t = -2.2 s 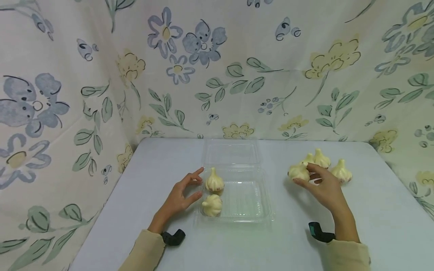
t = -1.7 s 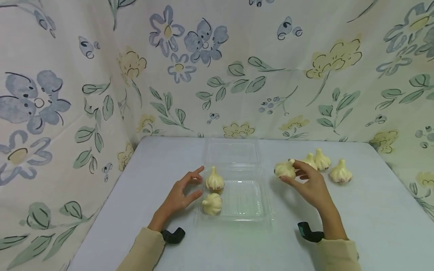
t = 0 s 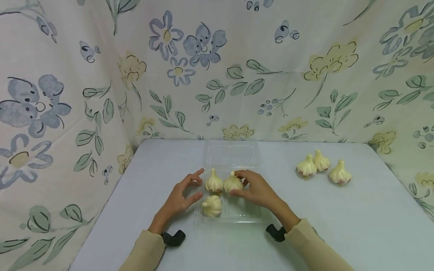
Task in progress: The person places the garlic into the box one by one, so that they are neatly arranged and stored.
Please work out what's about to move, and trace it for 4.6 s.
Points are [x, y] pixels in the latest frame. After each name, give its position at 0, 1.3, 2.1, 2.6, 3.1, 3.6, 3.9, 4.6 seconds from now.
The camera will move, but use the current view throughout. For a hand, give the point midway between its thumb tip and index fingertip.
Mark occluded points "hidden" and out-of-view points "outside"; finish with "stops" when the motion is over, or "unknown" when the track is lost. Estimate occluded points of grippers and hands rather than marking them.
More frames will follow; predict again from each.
right hand: [231, 185] [231, 185] [232, 185] [235, 185] [240, 182] [256, 178] [271, 175] [309, 176]

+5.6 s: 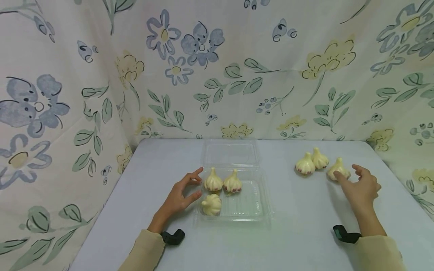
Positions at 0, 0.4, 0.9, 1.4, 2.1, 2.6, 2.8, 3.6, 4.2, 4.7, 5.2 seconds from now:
white garlic bulb: [338, 171] [338, 171] [338, 171] [342, 170] [326, 156] [303, 159] [294, 160] [263, 176] [245, 189] [234, 202] [231, 204]
right hand: [348, 170] [348, 169] [341, 170] [346, 168] [325, 155] [304, 157] [296, 159] [263, 177] [243, 191] [230, 205] [231, 207]

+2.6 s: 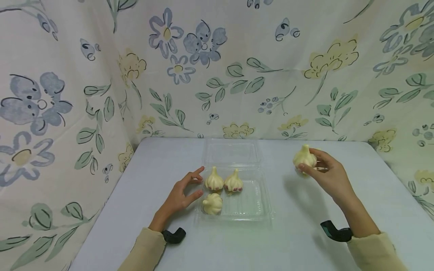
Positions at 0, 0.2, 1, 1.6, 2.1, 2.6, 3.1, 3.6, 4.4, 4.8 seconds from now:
white garlic bulb: [305, 159] [296, 159] [265, 176] [247, 188] [235, 201] [232, 204] stops
right hand: [306, 157] [297, 159] [264, 176] [244, 190] [231, 204] [232, 206] [231, 207] [232, 204] [243, 192] [261, 182]

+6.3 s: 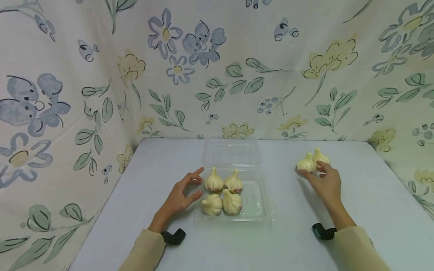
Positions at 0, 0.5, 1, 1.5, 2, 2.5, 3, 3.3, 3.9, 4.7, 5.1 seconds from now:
white garlic bulb: [307, 164] [306, 164] [305, 164] [304, 163] [297, 160] [285, 161] [270, 167] [265, 170] [257, 175] [252, 183] [251, 185]
right hand: [311, 167] [307, 165] [305, 164] [305, 163] [296, 160] [285, 161] [271, 167] [265, 171] [257, 176] [250, 185] [249, 187]

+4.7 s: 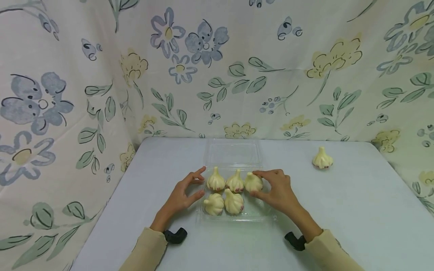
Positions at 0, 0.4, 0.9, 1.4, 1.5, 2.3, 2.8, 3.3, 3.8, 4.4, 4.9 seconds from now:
right hand: [252, 185] [251, 187] [251, 187] [252, 187] [252, 186] [252, 184] [261, 179] [279, 174] [294, 171] [307, 165] [321, 161]

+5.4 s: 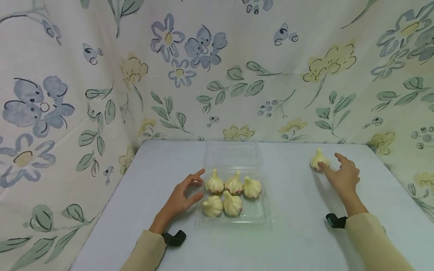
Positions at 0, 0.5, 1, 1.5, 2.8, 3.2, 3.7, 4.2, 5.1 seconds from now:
white garlic bulb: [319, 160] [319, 160] [320, 160] [320, 161] [305, 158] [298, 159] [290, 164] [284, 168] [265, 181]
right hand: [330, 159] [326, 159] [323, 159] [322, 161] [307, 157] [300, 159] [292, 164] [286, 169] [265, 183]

